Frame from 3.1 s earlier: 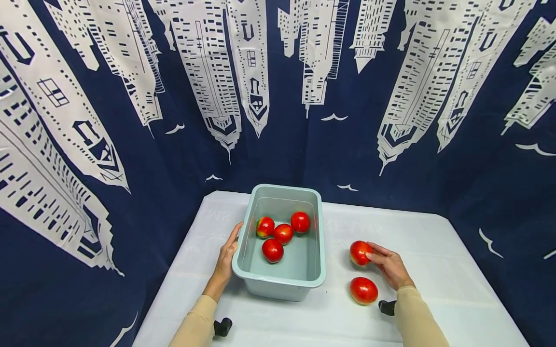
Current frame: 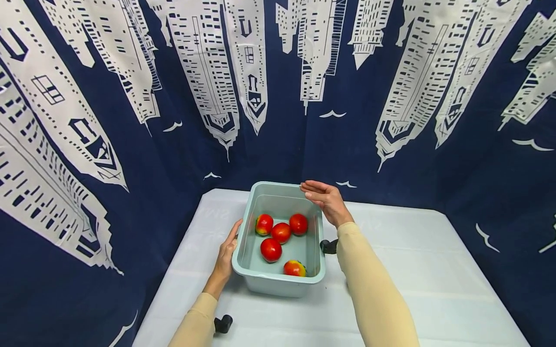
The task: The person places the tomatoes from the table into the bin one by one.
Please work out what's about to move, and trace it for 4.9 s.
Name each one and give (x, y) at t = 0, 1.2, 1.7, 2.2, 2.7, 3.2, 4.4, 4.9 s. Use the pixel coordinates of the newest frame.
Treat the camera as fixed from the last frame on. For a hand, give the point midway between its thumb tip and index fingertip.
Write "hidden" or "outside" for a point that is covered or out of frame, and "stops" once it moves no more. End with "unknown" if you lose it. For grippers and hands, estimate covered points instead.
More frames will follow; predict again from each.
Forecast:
red tomato: (362, 286) (362, 286) (362, 286) (366, 286) (364, 281) (356, 247) (327, 200) (306, 198)
right hand: (312, 188) (353, 220) (366, 255) (371, 271) (369, 270) (365, 239) (337, 191) (316, 189)

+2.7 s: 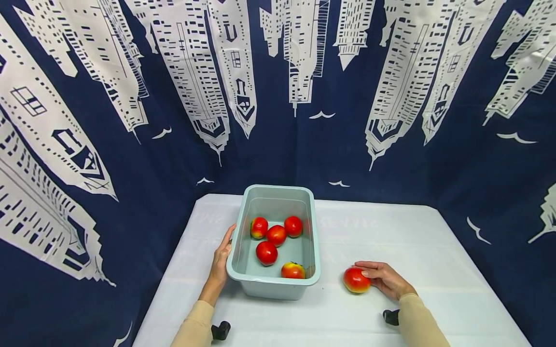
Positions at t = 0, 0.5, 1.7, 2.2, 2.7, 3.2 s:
red tomato: (357, 280) (348, 246) (317, 200) (297, 199) (292, 251) (292, 251)
right hand: (363, 268) (358, 237) (329, 191) (308, 189) stops

